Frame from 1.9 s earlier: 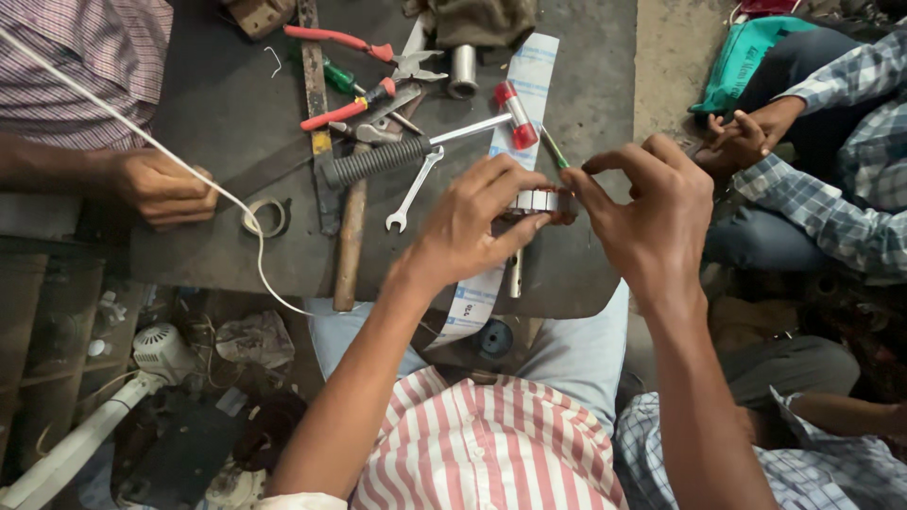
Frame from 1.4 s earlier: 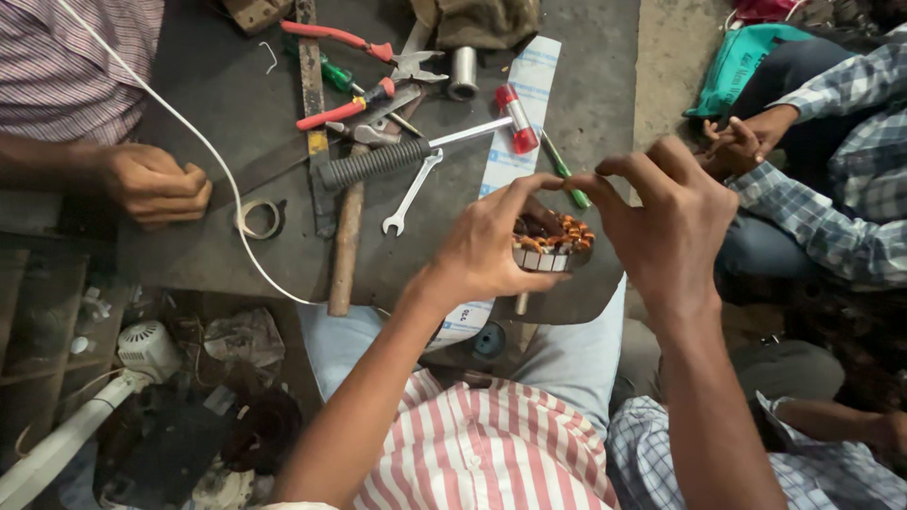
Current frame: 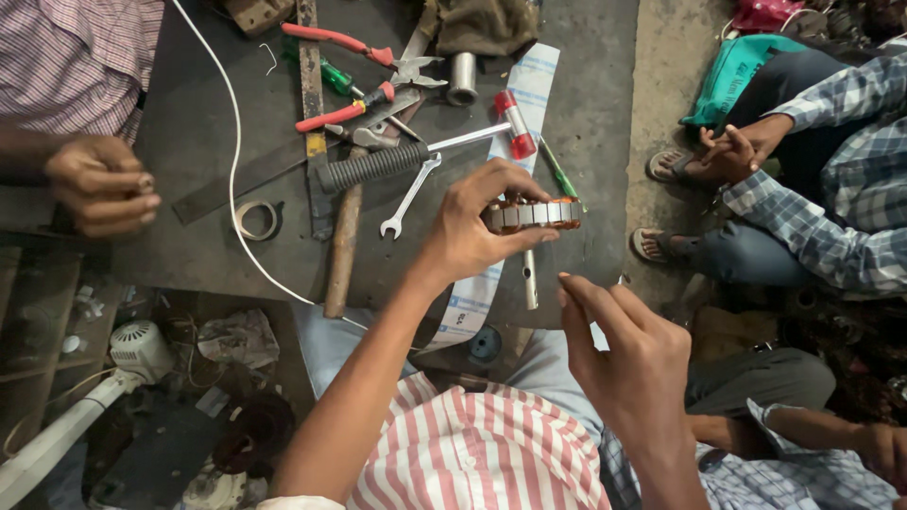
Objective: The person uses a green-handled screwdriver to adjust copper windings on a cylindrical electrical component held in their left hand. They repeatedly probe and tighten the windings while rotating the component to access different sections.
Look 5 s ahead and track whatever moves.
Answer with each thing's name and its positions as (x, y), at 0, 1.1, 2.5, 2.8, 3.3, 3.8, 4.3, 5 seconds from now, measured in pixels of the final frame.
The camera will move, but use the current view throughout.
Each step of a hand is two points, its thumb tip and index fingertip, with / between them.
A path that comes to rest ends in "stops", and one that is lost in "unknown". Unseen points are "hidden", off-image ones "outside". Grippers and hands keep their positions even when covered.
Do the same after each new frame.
metal stator with copper windings: (534, 215) (532, 214) (533, 219) (528, 212) (532, 211) (532, 211) (528, 213) (538, 236)
left hand: (551, 239)/(538, 198) (544, 232)/(532, 198) (549, 242)/(549, 190) (544, 230)/(538, 194) (553, 228)/(539, 195) (545, 232)/(535, 189) (540, 238)/(536, 195) (547, 264)/(547, 222)
right hand: (566, 294)/(566, 277) (618, 225)/(617, 209) (550, 181)/(582, 176) (559, 220)/(588, 213) (585, 243)/(592, 234) (571, 278)/(565, 257) (604, 265)/(591, 241) (596, 214)/(606, 197)

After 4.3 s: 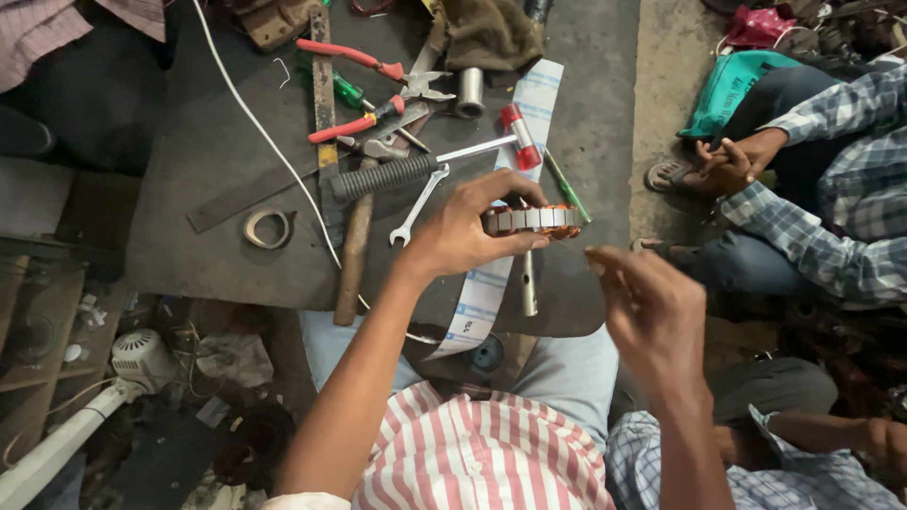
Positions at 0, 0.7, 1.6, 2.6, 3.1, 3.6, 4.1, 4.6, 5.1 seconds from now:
metal stator with copper windings: (531, 221) (541, 243) (540, 252) (543, 238) (534, 218) (545, 215) (541, 214) (532, 214) (546, 234)
left hand: (542, 245)/(539, 203) (549, 271)/(549, 229) (552, 277)/(569, 230) (551, 259)/(558, 223) (549, 245)/(539, 195) (545, 224)/(538, 191) (542, 223)/(531, 191) (540, 231)/(533, 193) (558, 256)/(552, 208)
right hand: (606, 273)/(593, 249) (598, 223)/(608, 206) (568, 241)/(590, 237) (574, 284)/(567, 262) (589, 289)/(568, 243) (611, 258)/(608, 237) (589, 197)/(602, 192) (563, 192)/(572, 176) (563, 184)/(583, 185)

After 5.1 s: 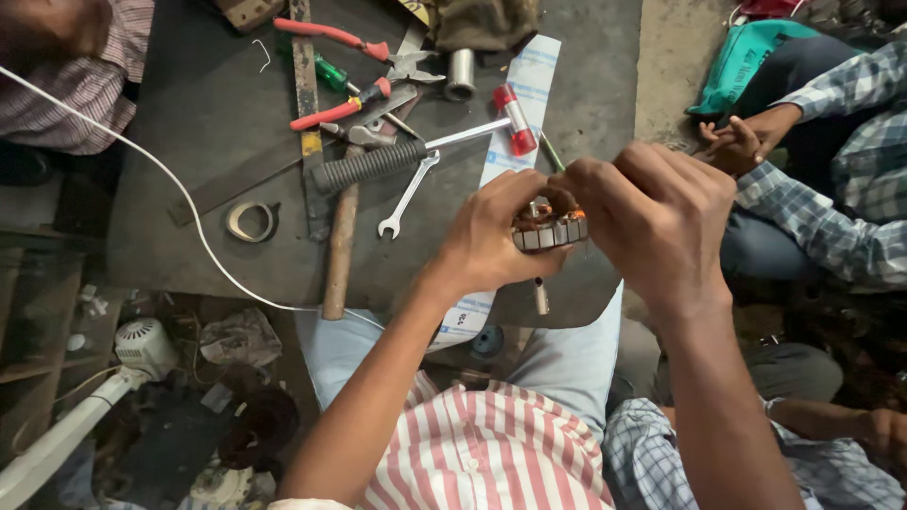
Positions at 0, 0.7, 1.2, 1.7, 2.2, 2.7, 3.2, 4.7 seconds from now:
metal stator with copper windings: (548, 228) (540, 214) (541, 217) (540, 211) (530, 219) (532, 219) (547, 236) (540, 224)
left hand: (561, 251)/(554, 200) (558, 226)/(544, 193) (561, 230)/(545, 198) (561, 244)/(542, 186) (548, 235)/(538, 198) (552, 232)/(542, 200) (568, 264)/(562, 196) (551, 251)/(546, 200)
right hand: (565, 176)/(587, 177) (577, 253)/(587, 241) (567, 263)/(568, 247) (581, 276)/(576, 253) (593, 256)/(589, 235) (581, 195)/(592, 179) (575, 182)/(602, 184) (577, 303)/(579, 281)

